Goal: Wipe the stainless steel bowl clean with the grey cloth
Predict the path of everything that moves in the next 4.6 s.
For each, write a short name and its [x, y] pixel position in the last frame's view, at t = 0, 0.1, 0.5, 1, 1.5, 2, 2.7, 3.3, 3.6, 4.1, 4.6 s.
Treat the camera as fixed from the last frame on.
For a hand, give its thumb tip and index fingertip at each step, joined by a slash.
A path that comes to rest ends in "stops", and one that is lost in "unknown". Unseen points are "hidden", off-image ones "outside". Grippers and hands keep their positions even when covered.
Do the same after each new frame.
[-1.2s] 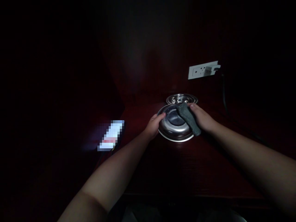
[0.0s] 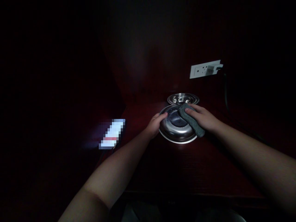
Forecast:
stainless steel bowl: [179, 124] [178, 125] [179, 124] [179, 120] [179, 119] [179, 119] [179, 121] [179, 123] [179, 125] [179, 126] [177, 116]
grey cloth: [191, 120] [191, 120] [191, 120] [194, 116] [194, 115] [193, 115] [193, 118] [192, 119] [193, 120] [193, 120] [194, 114]
left hand: [168, 114]/[169, 115] [168, 114]/[169, 115] [168, 114]/[169, 115] [162, 112]/[168, 111] [164, 113]/[166, 112] [164, 112]/[167, 112] [164, 112]/[167, 113] [164, 112]/[167, 113] [165, 112]/[167, 113] [164, 112]/[167, 113] [157, 110]/[164, 107]
right hand: [184, 109]/[181, 107] [184, 110]/[181, 107] [184, 110]/[181, 108] [188, 106]/[186, 104] [190, 104]/[187, 103] [189, 105]/[186, 104] [187, 107]/[184, 106] [186, 108]/[183, 107] [185, 109]/[182, 108] [184, 110]/[180, 108] [190, 105]/[189, 101]

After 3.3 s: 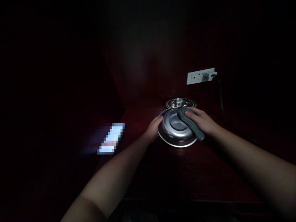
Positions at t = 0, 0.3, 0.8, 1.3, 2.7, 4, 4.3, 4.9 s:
stainless steel bowl: [178, 127] [178, 128] [178, 129] [176, 120] [177, 127] [178, 122] stops
left hand: [163, 116]/[166, 117] [164, 116]/[167, 117] [163, 116]/[166, 117] [156, 114]/[164, 111] [165, 118]/[166, 117] [165, 119]/[169, 118] [169, 123]/[168, 119] [168, 121]/[167, 117]
right hand: [185, 112]/[181, 111] [184, 113]/[181, 112] [183, 114]/[179, 112] [188, 109]/[187, 105] [184, 113]/[181, 109] [186, 111]/[185, 107] stops

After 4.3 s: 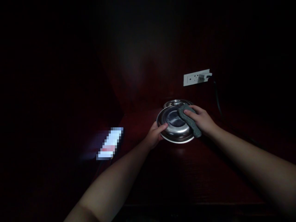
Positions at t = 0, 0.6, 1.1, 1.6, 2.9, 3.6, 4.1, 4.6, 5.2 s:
stainless steel bowl: [177, 124] [177, 125] [177, 127] [177, 129] [180, 133] [181, 137] [179, 129] [179, 123] [179, 127]
grey cloth: [190, 120] [190, 122] [191, 123] [191, 124] [192, 126] [193, 128] [191, 122] [193, 117] [194, 122]
left hand: [168, 125]/[167, 120] [167, 122]/[166, 119] [167, 123]/[165, 118] [166, 123]/[166, 121] [168, 124]/[169, 123] [169, 124]/[170, 124] [163, 121]/[163, 119] [167, 124]/[169, 122] [165, 122]/[166, 120]
right hand: [184, 111]/[183, 109] [183, 112]/[182, 110] [183, 112]/[181, 111] [182, 113]/[180, 112] [182, 116]/[178, 115] [181, 119]/[177, 119] [183, 115]/[181, 111] [187, 108]/[187, 108] [185, 113]/[182, 110]

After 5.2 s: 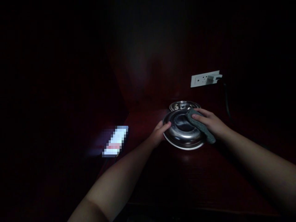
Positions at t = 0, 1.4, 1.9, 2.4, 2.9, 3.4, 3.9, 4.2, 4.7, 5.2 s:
stainless steel bowl: [184, 129] [184, 127] [183, 126] [184, 128] [187, 134] [189, 138] [188, 126] [184, 128] [185, 130] [186, 132]
left hand: [170, 123]/[171, 121] [161, 118]/[174, 120] [169, 123]/[172, 121] [168, 121]/[172, 121] [169, 123]/[174, 124] [172, 124]/[177, 126] [172, 125]/[174, 123] [173, 126]/[172, 122] [172, 123]/[173, 121] [172, 123]/[174, 122]
right hand: [191, 115]/[189, 111] [193, 113]/[193, 110] [193, 113]/[191, 112] [192, 114]/[191, 112] [192, 116]/[189, 115] [190, 118]/[187, 117] [197, 110]/[197, 109] [192, 115]/[190, 112] [191, 116]/[190, 113] [190, 118]/[188, 114]

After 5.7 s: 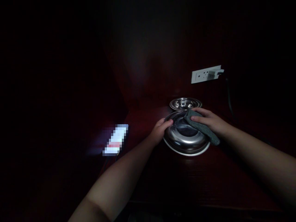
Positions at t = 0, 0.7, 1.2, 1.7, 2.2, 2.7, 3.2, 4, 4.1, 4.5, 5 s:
stainless steel bowl: [186, 133] [183, 123] [182, 125] [183, 127] [183, 127] [183, 128] [184, 129] [183, 123] [184, 123] [183, 124] [183, 126]
grey cloth: [203, 126] [199, 120] [197, 123] [198, 124] [198, 124] [199, 125] [199, 126] [199, 119] [199, 119] [197, 122] [198, 124]
left hand: [173, 121]/[174, 122] [175, 126]/[172, 118] [175, 123]/[172, 116] [176, 123]/[173, 118] [175, 123]/[173, 118] [175, 123]/[173, 119] [175, 124]/[174, 120] [168, 119]/[173, 119] [172, 123]/[175, 120] [175, 124]/[174, 119] [173, 123]/[173, 118]
right hand: [190, 118]/[188, 114] [193, 111]/[192, 107] [189, 115]/[189, 108] [189, 115]/[188, 110] [188, 116]/[187, 110] [189, 116]/[187, 111] [189, 117]/[187, 112] [193, 111]/[193, 107] [193, 111]/[193, 107] [190, 113]/[191, 109] [189, 114]/[190, 110]

